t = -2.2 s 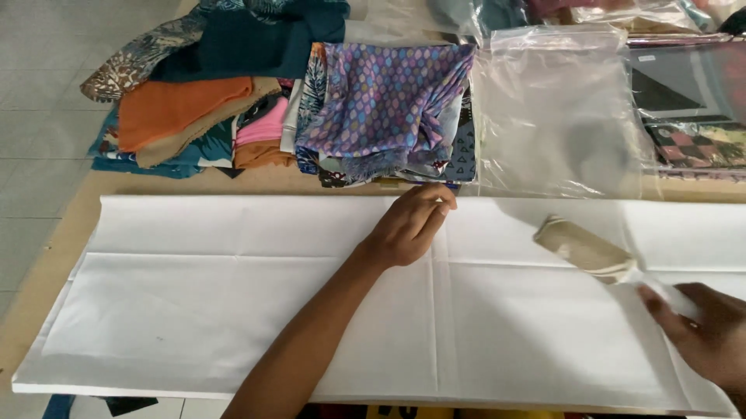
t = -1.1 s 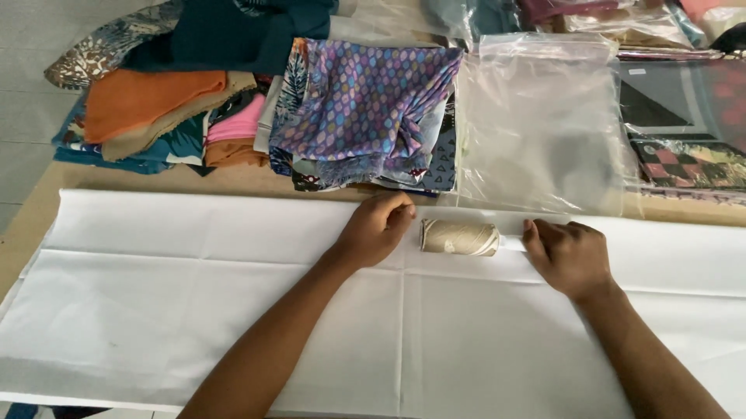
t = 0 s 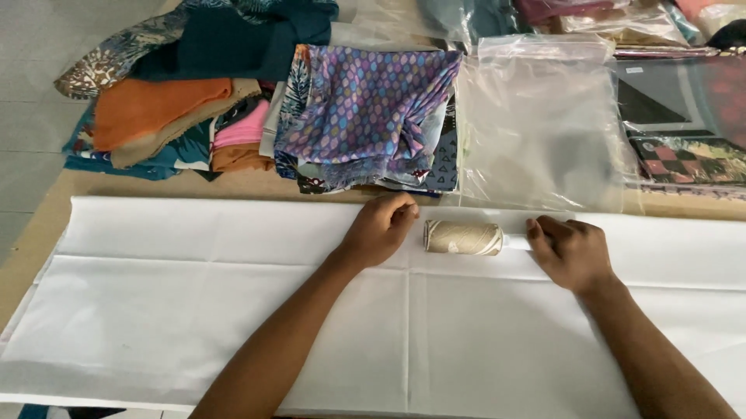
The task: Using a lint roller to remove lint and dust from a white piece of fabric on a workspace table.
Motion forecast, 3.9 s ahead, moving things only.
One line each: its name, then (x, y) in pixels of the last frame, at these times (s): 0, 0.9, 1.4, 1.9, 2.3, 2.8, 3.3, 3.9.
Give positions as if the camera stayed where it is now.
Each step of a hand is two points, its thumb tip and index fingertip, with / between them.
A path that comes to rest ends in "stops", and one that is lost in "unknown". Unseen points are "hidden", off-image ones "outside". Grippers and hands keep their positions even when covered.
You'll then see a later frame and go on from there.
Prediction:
lint roller with white handle: (484, 240) (482, 265) (492, 245) (499, 247) (501, 244) (493, 247) (490, 247) (486, 249)
right hand: (531, 224)/(549, 252) (533, 235)/(526, 251) (546, 225)/(564, 252) (551, 225)/(572, 253) (556, 223)/(554, 242) (547, 225)/(561, 251) stops

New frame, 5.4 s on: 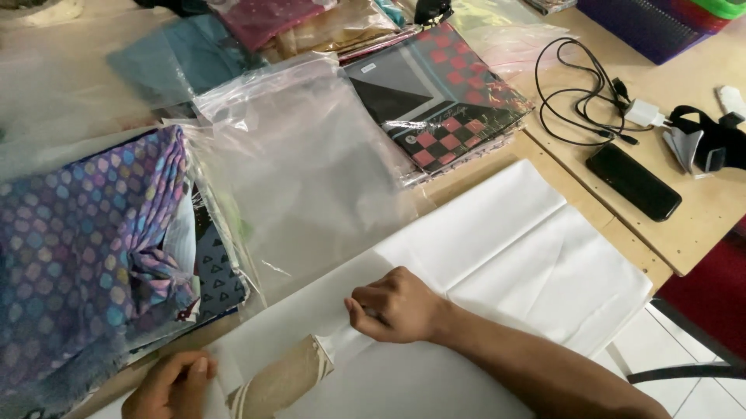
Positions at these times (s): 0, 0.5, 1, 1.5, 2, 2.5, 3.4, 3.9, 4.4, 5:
lint roller with white handle: (300, 367) (302, 367) (311, 347) (308, 346) (306, 342) (305, 343) (303, 370) (287, 399) (299, 388) (333, 347)
left hand: (200, 355)/(208, 362) (203, 359)/(213, 361) (200, 360)/(210, 362) (198, 361)/(211, 368) (196, 368)/(210, 373) (198, 367)/(207, 374) (199, 371)/(208, 373) (200, 372)/(210, 372) (200, 371)/(211, 371) (199, 372)/(207, 379)
right hand: (351, 301)/(382, 314) (350, 300)/(378, 312) (361, 283)/(387, 298) (357, 286)/(382, 299) (354, 294)/(378, 303) (354, 300)/(381, 310) outside/(345, 418) outside outside outside

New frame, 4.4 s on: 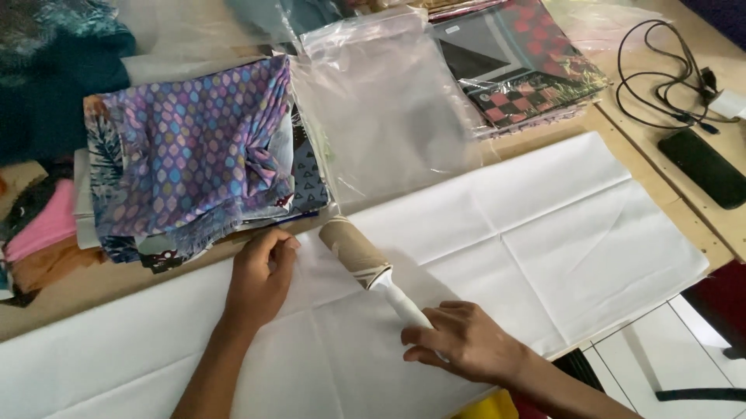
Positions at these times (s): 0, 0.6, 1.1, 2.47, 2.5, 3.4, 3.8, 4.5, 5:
lint roller with white handle: (371, 269) (402, 243) (385, 258) (431, 235) (436, 235) (364, 283) (442, 235) (371, 278) (376, 279)
right hand: (403, 352)/(408, 338) (418, 327)/(430, 331) (409, 331)/(420, 334) (429, 308)/(442, 325) (432, 305)/(449, 327) (399, 357)/(412, 358) (430, 305)/(444, 319) (399, 363)/(415, 356) (397, 361)/(416, 360)

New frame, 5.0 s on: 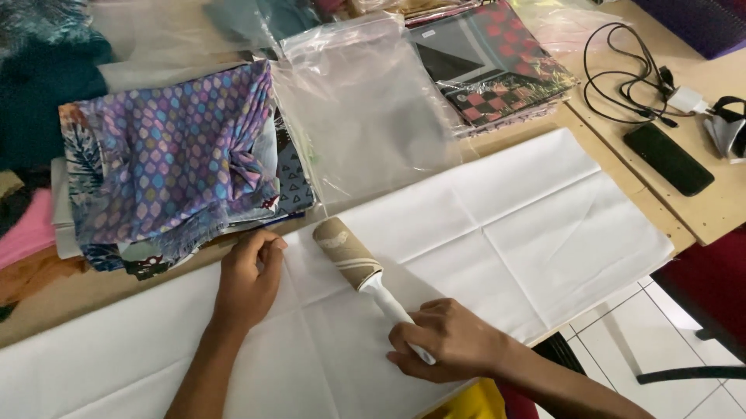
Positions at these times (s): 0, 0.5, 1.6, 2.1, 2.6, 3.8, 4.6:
right hand: (387, 351)/(405, 348) (385, 347)/(379, 330) (385, 342)/(388, 337) (399, 346)/(391, 343) (400, 350)/(399, 345) (412, 347)/(427, 350) (397, 331)/(402, 329)

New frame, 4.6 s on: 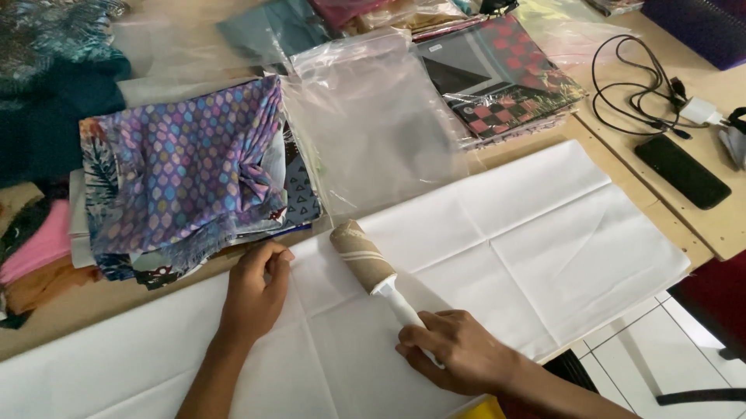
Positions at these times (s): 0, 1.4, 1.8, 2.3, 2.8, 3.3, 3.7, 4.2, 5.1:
lint roller with white handle: (378, 276) (399, 260) (390, 267) (368, 292) (379, 281) (399, 259) (410, 252) (403, 257) (392, 260)
right hand: (401, 344)/(406, 342) (423, 329)/(427, 338) (413, 333)/(421, 337) (412, 358)/(421, 359) (420, 353)/(424, 358) (422, 332)/(425, 337) (429, 332)/(432, 335) (423, 332)/(424, 336) (423, 330)/(427, 344)

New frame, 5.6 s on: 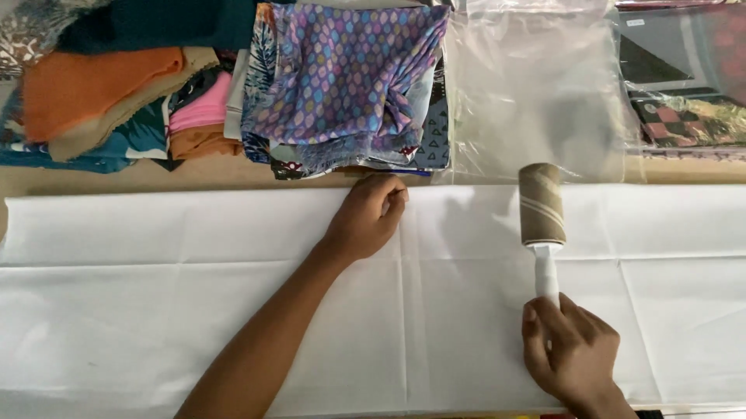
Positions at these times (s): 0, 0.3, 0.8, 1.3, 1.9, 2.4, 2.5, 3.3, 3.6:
lint roller with white handle: (543, 232) (511, 240) (494, 245) (486, 247) (517, 240) (499, 245) (533, 237) (573, 253) outside
left hand: (400, 197)/(399, 207) (400, 196)/(401, 206) (400, 197)/(402, 206) (400, 198)/(401, 207) (402, 196)/(403, 206) (402, 191)/(401, 201) (400, 185)/(396, 198) (380, 179)/(379, 193) (379, 178)/(377, 194)
right hand: (539, 313)/(533, 325) (513, 317)/(512, 322) (507, 322)/(504, 326) (504, 326)/(502, 332) (516, 318)/(513, 321) (509, 320)/(510, 328) (524, 313)/(526, 323) (582, 332)/(578, 316) outside

